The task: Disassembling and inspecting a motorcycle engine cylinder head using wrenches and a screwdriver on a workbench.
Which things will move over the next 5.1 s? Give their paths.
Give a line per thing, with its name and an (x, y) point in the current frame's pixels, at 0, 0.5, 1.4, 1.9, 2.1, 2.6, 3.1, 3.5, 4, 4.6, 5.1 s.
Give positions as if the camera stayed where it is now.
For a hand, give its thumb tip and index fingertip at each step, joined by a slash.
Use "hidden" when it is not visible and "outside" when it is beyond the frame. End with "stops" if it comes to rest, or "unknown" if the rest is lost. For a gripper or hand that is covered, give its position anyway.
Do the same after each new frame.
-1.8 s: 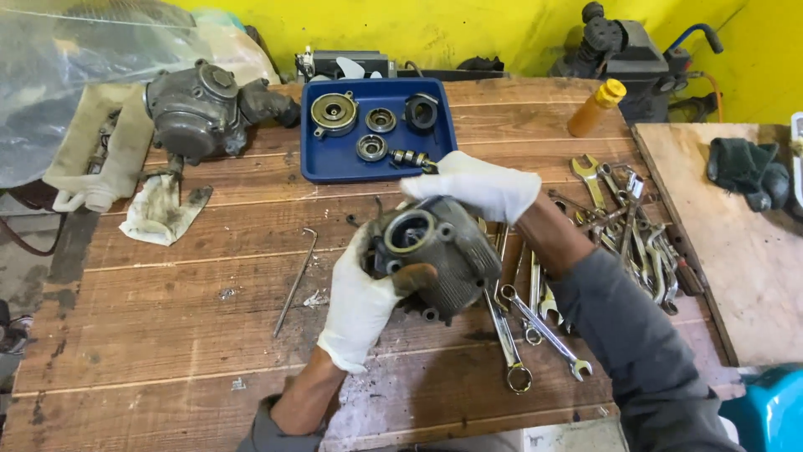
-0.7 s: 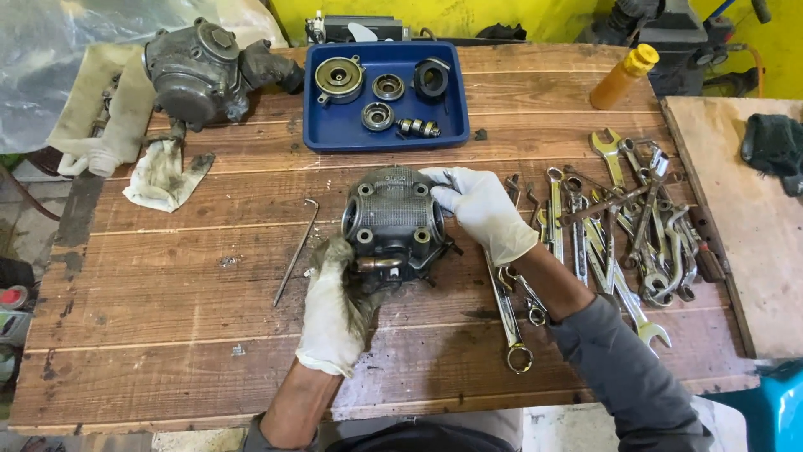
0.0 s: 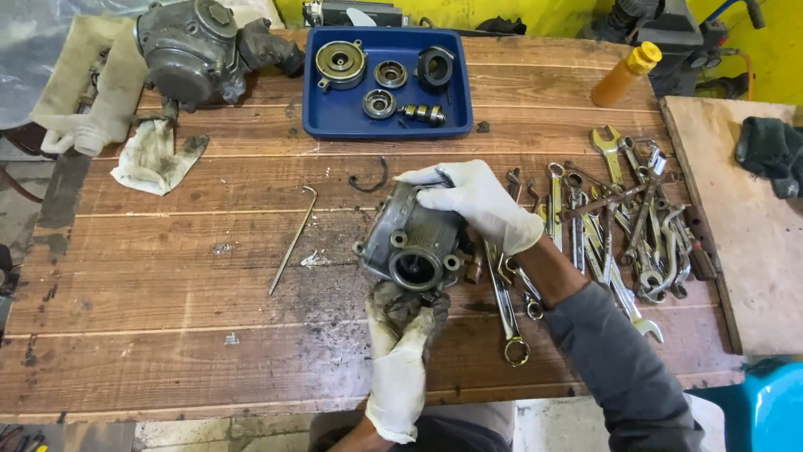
grey finned cylinder head: (412, 241) (396, 235) (395, 236) (396, 231) (392, 232) (395, 240) (398, 226) (371, 202) (371, 193) (404, 224) (412, 222)
small dark hex key: hidden hidden hidden (483, 194) (464, 224) (455, 235) (462, 224) (398, 223) (382, 207) hidden hidden
left hand: (426, 315)/(391, 279) (410, 308)/(395, 277) (406, 281)/(383, 292) (406, 269)/(392, 282) (401, 279)/(382, 290) (356, 272)/(338, 244) (373, 237)/(364, 223) (342, 180)/(337, 173) (323, 157)/(325, 149) (365, 251)/(367, 231) (377, 213)/(376, 177)
right hand: (422, 202)/(400, 181) (393, 197)/(371, 175) (478, 202)/(466, 189) (475, 189)/(465, 169) (443, 230)/(444, 201) (425, 244)/(433, 207) (436, 230)/(434, 196) (419, 188)/(418, 185) (409, 169)/(406, 173) (445, 199)/(443, 203) (450, 189)/(440, 182)

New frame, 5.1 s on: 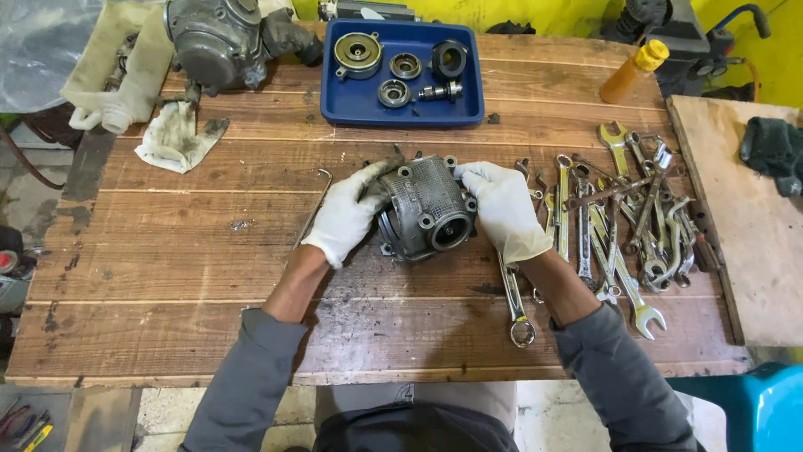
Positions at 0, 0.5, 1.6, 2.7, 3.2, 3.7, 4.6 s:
grey finned cylinder head: (424, 207) (430, 230) (424, 228) (426, 238) (428, 243) (423, 235) (436, 246)
left hand: (391, 198)/(391, 163) (418, 205)/(400, 184) (405, 204)/(389, 187) (425, 237)/(416, 176) (412, 246)/(394, 185) (417, 230)/(399, 171) (424, 255)/(399, 192)
right hand: (462, 176)/(452, 169) (427, 186)/(420, 182) (466, 192)/(456, 178) (607, 211)/(593, 199) (595, 278)/(589, 267) (578, 272)/(568, 259) (542, 222)/(539, 203)

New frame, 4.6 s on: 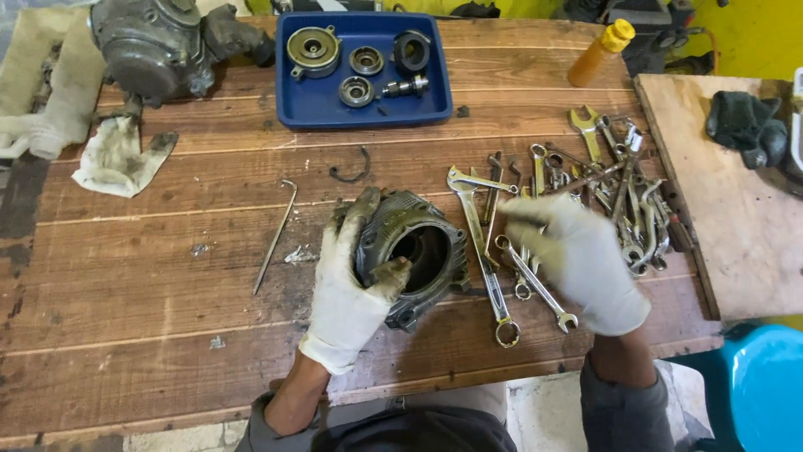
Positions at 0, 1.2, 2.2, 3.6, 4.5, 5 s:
grey finned cylinder head: (412, 257) (401, 236) stops
medium silver combination wrench: (536, 282) (536, 282) (536, 282) (536, 282) (542, 241) (541, 238)
left hand: (400, 267)/(367, 204) (391, 232)/(366, 178) (389, 235)/(360, 183) stops
right hand: (519, 223)/(515, 202) (578, 241)/(583, 219) (614, 256)/(604, 248) (590, 243)/(602, 220) (541, 242)/(546, 210) (531, 234)/(523, 247)

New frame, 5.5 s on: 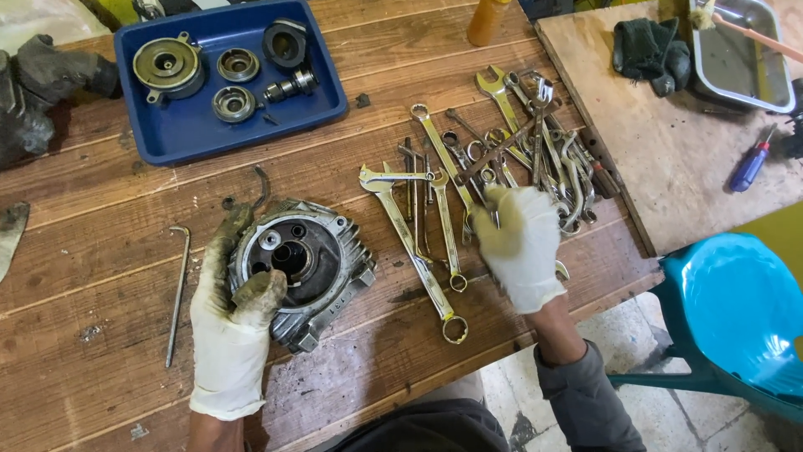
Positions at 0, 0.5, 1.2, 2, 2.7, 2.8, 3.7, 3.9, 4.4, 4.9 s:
grey finned cylinder head: (301, 270) (301, 271) (302, 271) (305, 270) (275, 270) (261, 264) (263, 274) (266, 275) (281, 281) (292, 287)
long dark bolt: hidden hidden hidden (442, 227) (417, 284) (401, 281) (346, 267) (347, 275) (361, 289) (388, 302)
left hand: (282, 272)/(242, 216) (282, 273)/(240, 216) (284, 272)/(242, 219) (287, 271)/(232, 220) (273, 283)/(206, 230) (271, 273)/(198, 220) (275, 284)/(208, 228) (284, 289)/(210, 234) (302, 304)/(228, 250) (330, 311)/(260, 267)
right hand: (480, 201)/(481, 208) (402, 235)/(398, 225) (400, 210)/(429, 218) (474, 237)/(464, 239) (480, 312)/(471, 294) (446, 302)/(437, 289) (380, 280)/(376, 265) (383, 292)/(375, 274) (393, 311)/(385, 317) (407, 317)/(418, 292)

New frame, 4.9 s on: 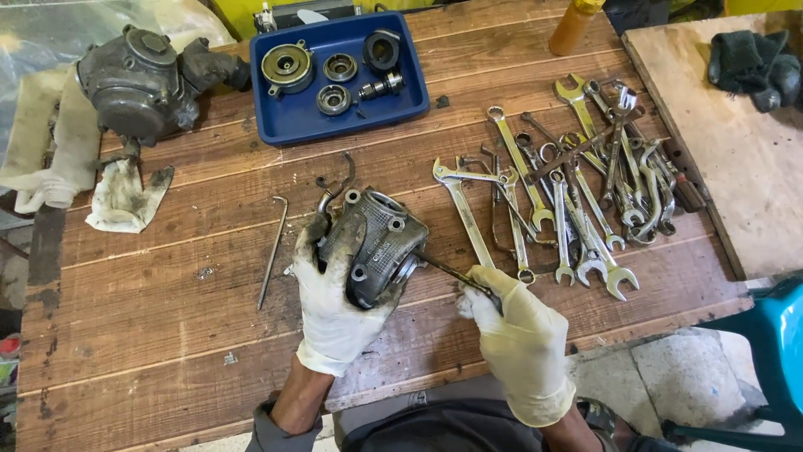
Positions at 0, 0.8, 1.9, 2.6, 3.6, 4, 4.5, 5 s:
grey finned cylinder head: (374, 247) (367, 241) (370, 238) (365, 234) (379, 239) (386, 227) (390, 223) (422, 210)
long dark bolt: (454, 275) (445, 283) (442, 285) (417, 289) (416, 311) (391, 311) (377, 310) (392, 286)
left hand: (401, 276)/(353, 223) (411, 263)/(427, 243) (420, 232)/(436, 203) (403, 276)/(417, 213) (398, 276)/(363, 198) (410, 249)/(379, 188) (407, 243)/(392, 186) (436, 235)/(443, 186)
right hand: (470, 292)/(483, 269) (471, 280)/(461, 331) (466, 295)/(471, 301) (436, 300)/(427, 301) (439, 340)/(454, 343) (412, 328)/(417, 374) (371, 343)/(381, 358) (379, 305)/(373, 335)

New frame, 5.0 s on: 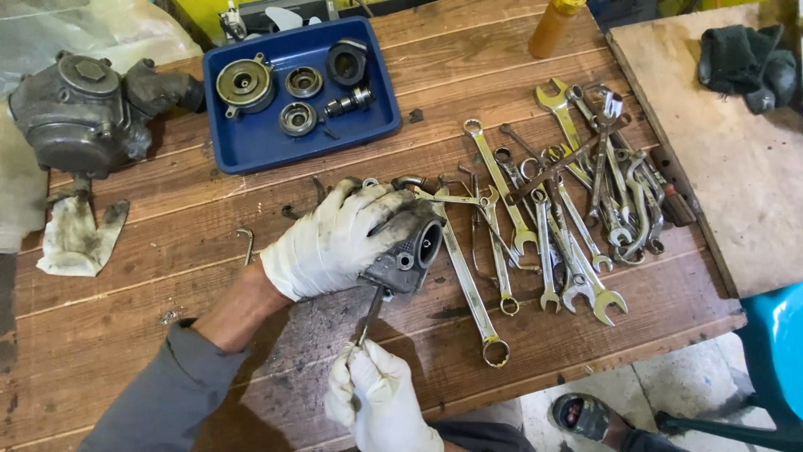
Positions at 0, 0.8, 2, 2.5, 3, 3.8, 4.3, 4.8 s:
grey finned cylinder head: (395, 241) (381, 226) stops
long dark bolt: (370, 316) (321, 292) stops
small silver wrench: hidden hidden (503, 237) (351, 351) (334, 350) (298, 323) (303, 329) (301, 331)
large combination wrench: (465, 276) (465, 276) (465, 276) (465, 276) (465, 276) (465, 276) (452, 249) (509, 247)
left hand: (410, 271)/(415, 218) (292, 295)/(256, 231) (380, 386)/(377, 366) (370, 361)/(379, 334) (339, 361)/(349, 354) (302, 366)/(317, 327) (308, 347)/(311, 338) (298, 341)/(312, 334)
right hand: (351, 350)/(347, 382) (478, 298)/(462, 304) (533, 257)/(518, 258) (375, 369)/(378, 372) (381, 368)/(395, 318) (430, 291)/(437, 232) (474, 313)/(479, 279) (500, 334)/(506, 309)

